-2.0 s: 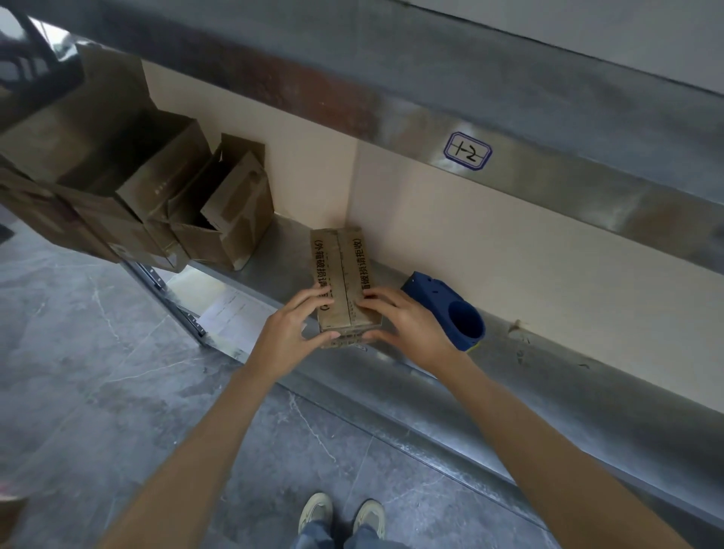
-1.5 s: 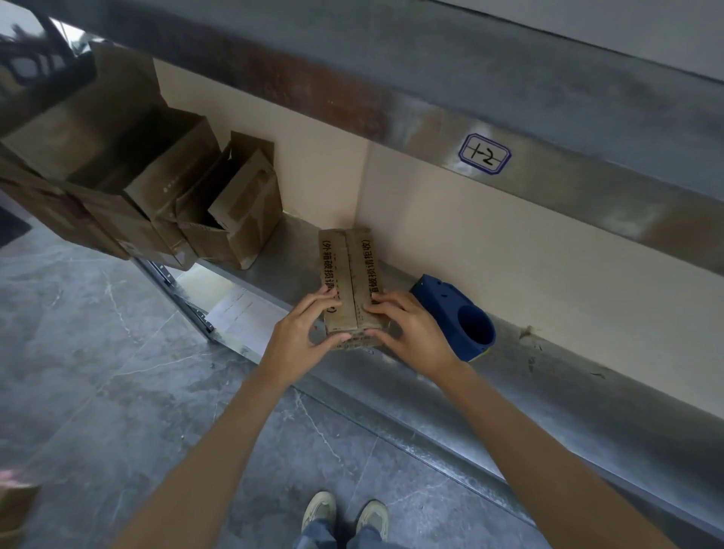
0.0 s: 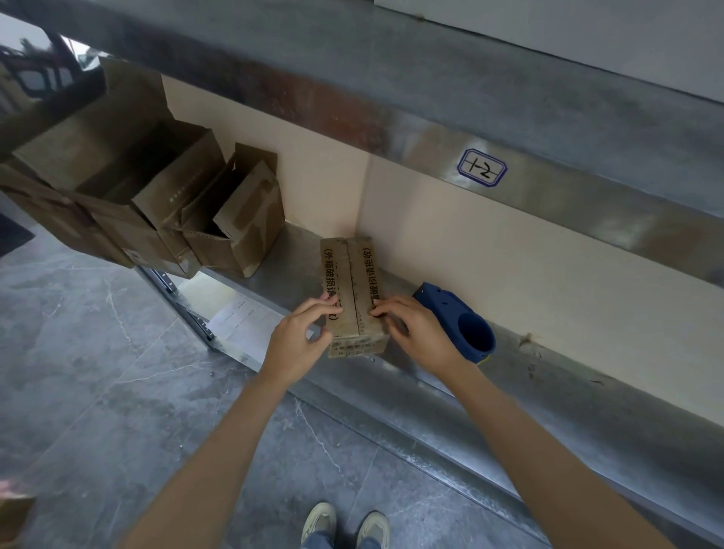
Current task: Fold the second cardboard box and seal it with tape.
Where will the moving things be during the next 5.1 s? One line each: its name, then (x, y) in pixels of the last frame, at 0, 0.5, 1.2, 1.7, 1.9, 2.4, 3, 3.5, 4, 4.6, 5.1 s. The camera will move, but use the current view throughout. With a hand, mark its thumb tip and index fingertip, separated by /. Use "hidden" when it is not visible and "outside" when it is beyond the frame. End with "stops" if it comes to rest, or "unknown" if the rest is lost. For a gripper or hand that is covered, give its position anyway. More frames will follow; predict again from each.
small cardboard box with black Chinese print: (353, 297) (351, 294) (353, 296) (343, 298) (327, 288) (306, 277) (319, 285) (320, 274) (324, 272) (320, 274) (320, 280)
left hand: (324, 331)/(341, 312) (342, 327)/(342, 311) (355, 337)/(346, 305) (326, 340)/(328, 310) (296, 321)/(305, 300) (294, 318)/(288, 275) (286, 301)/(292, 252) (319, 297)/(309, 237) (318, 300)/(317, 249) (319, 303)/(320, 249) (304, 302)/(297, 252)
right hand: (388, 319)/(374, 312) (377, 321)/(373, 312) (368, 341)/(368, 317) (363, 351)/(356, 312) (350, 334)/(343, 297) (323, 320)/(329, 293) (355, 319)/(375, 276) (345, 283)/(365, 264) (339, 292)/(359, 267) (330, 300)/(356, 266) (344, 318)/(381, 277)

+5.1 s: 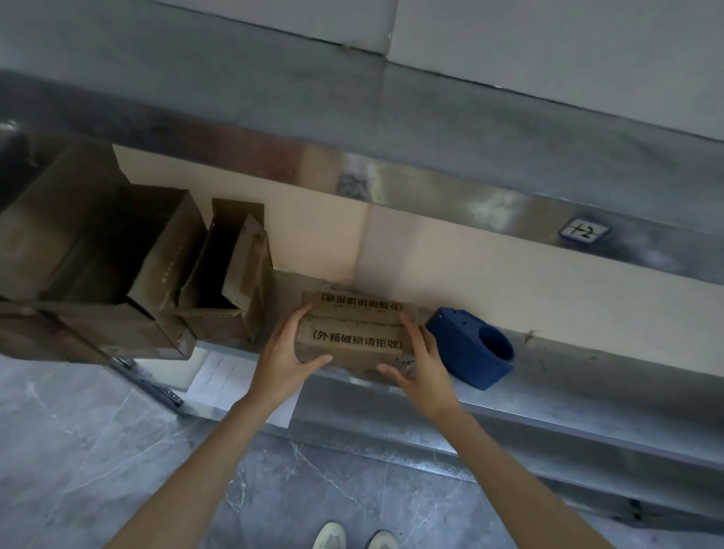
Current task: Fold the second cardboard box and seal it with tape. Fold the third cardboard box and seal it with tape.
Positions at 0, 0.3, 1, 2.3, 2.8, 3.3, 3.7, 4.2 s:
small cardboard box with black Chinese print: (355, 333) (357, 314) (678, 380) outside outside outside outside outside
left hand: (331, 356)/(310, 304) (330, 343)/(310, 292) (713, 443)/(713, 367) outside outside outside outside (551, 415)/(514, 359)
right hand: (378, 362)/(404, 312) (382, 352)/(409, 300) outside outside outside outside outside (604, 359)/(590, 320)

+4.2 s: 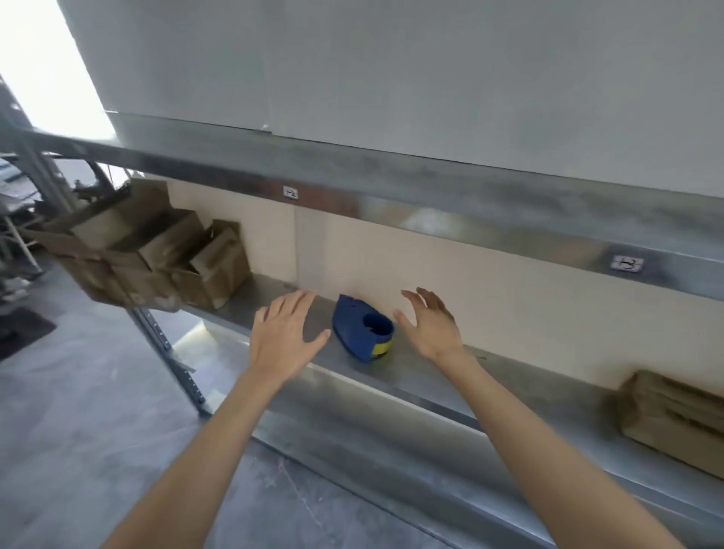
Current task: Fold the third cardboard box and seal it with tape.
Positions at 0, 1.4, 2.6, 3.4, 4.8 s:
small brown cardboard box with torn tape marks: (212, 267) (212, 267) (289, 295) stops
left hand: (327, 326)/(310, 289) (191, 280)/(186, 260) (247, 280)/(247, 255) (252, 263)/(250, 252) (247, 275)/(250, 252)
right hand: (398, 309)/(406, 289) (225, 253)/(237, 239) (287, 288)/(297, 272) (299, 274)/(305, 267) (294, 275)/(306, 262)

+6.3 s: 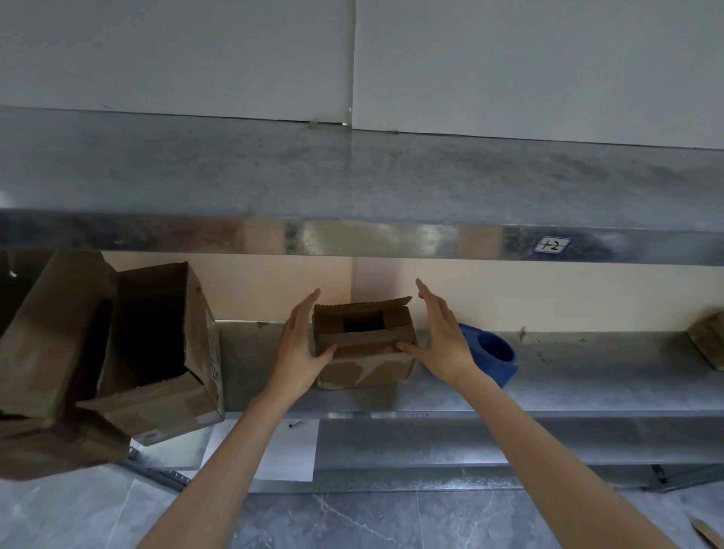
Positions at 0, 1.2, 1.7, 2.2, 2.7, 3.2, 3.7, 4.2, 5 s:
small brown cardboard box with torn tape marks: (363, 344) (380, 348) (385, 346) (386, 350) (381, 360) stops
blue tape dispenser: (485, 355) (485, 355) (471, 353) (473, 350) (412, 330) (385, 333) (384, 333) (393, 327) (397, 368)
left hand: (340, 346)/(318, 294) (363, 351)/(355, 328) (362, 353)/(354, 329) (362, 355)/(357, 331) (363, 357)/(347, 318) (357, 359)/(340, 324) (358, 360)/(339, 324) (326, 337)/(325, 311) (341, 343)/(358, 335)
right hand: (399, 343)/(419, 283) (445, 330)/(445, 315) (463, 368)/(461, 322) (466, 365)/(460, 316) (406, 327)/(396, 285) (380, 347)/(366, 317) (376, 341)/(362, 315) (384, 333)/(373, 301) (388, 378)/(370, 349)

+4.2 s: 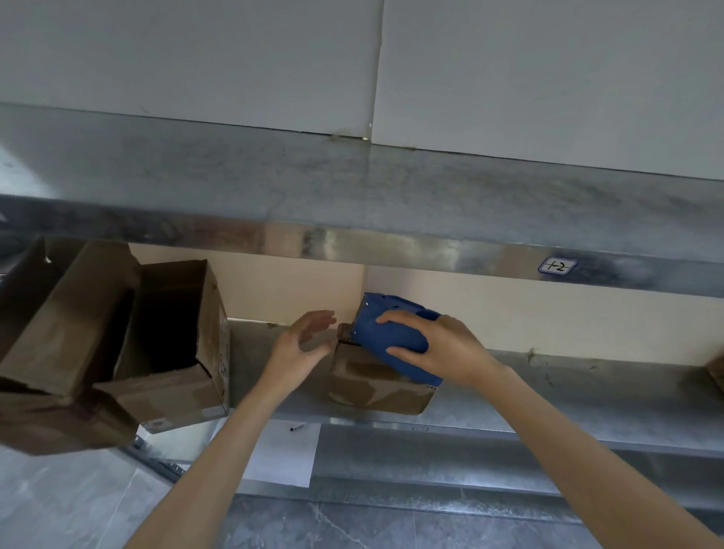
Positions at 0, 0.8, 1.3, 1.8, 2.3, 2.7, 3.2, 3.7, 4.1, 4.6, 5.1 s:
blue tape dispenser: (397, 336) (396, 374) (403, 371) (412, 361) (463, 360) (452, 365) (464, 358) (469, 363) (465, 361) stops
left hand: (332, 341)/(333, 316) (346, 348)/(363, 342) (349, 351)/(362, 333) (334, 331)/(343, 313) (311, 308)/(317, 290) (329, 316)/(327, 295) (341, 344)/(325, 290) (342, 358)/(332, 306) (342, 358)/(330, 314) (319, 335)/(315, 318) (326, 346)/(324, 329)
right hand: (389, 342)/(380, 310) (389, 386)/(374, 356) (392, 385)/(377, 353) (403, 369)/(387, 338) (451, 367)/(440, 335) (452, 383)/(436, 340) (450, 364)/(441, 331) (453, 359)/(442, 337) (449, 356)/(438, 338) stops

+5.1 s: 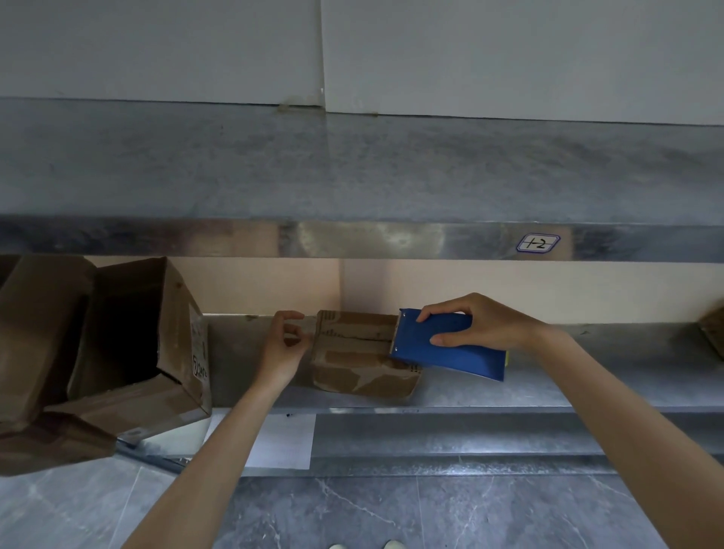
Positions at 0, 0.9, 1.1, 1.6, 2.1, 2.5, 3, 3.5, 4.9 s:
blue tape dispenser: (447, 343) (446, 344) (446, 343) (450, 341) (453, 343) (476, 340) (512, 344) (482, 346) (453, 348)
left hand: (306, 337)/(303, 320) (311, 336)/(306, 326) (342, 330)/(330, 309) (379, 371)/(357, 310) stops
right hand: (431, 337)/(418, 320) (428, 338)/(416, 319) (427, 337)/(414, 318) (430, 337)/(415, 317) (441, 333)/(426, 319) (466, 335)/(447, 319) (498, 338)/(480, 323) (463, 343)/(449, 329) (439, 365)/(432, 317)

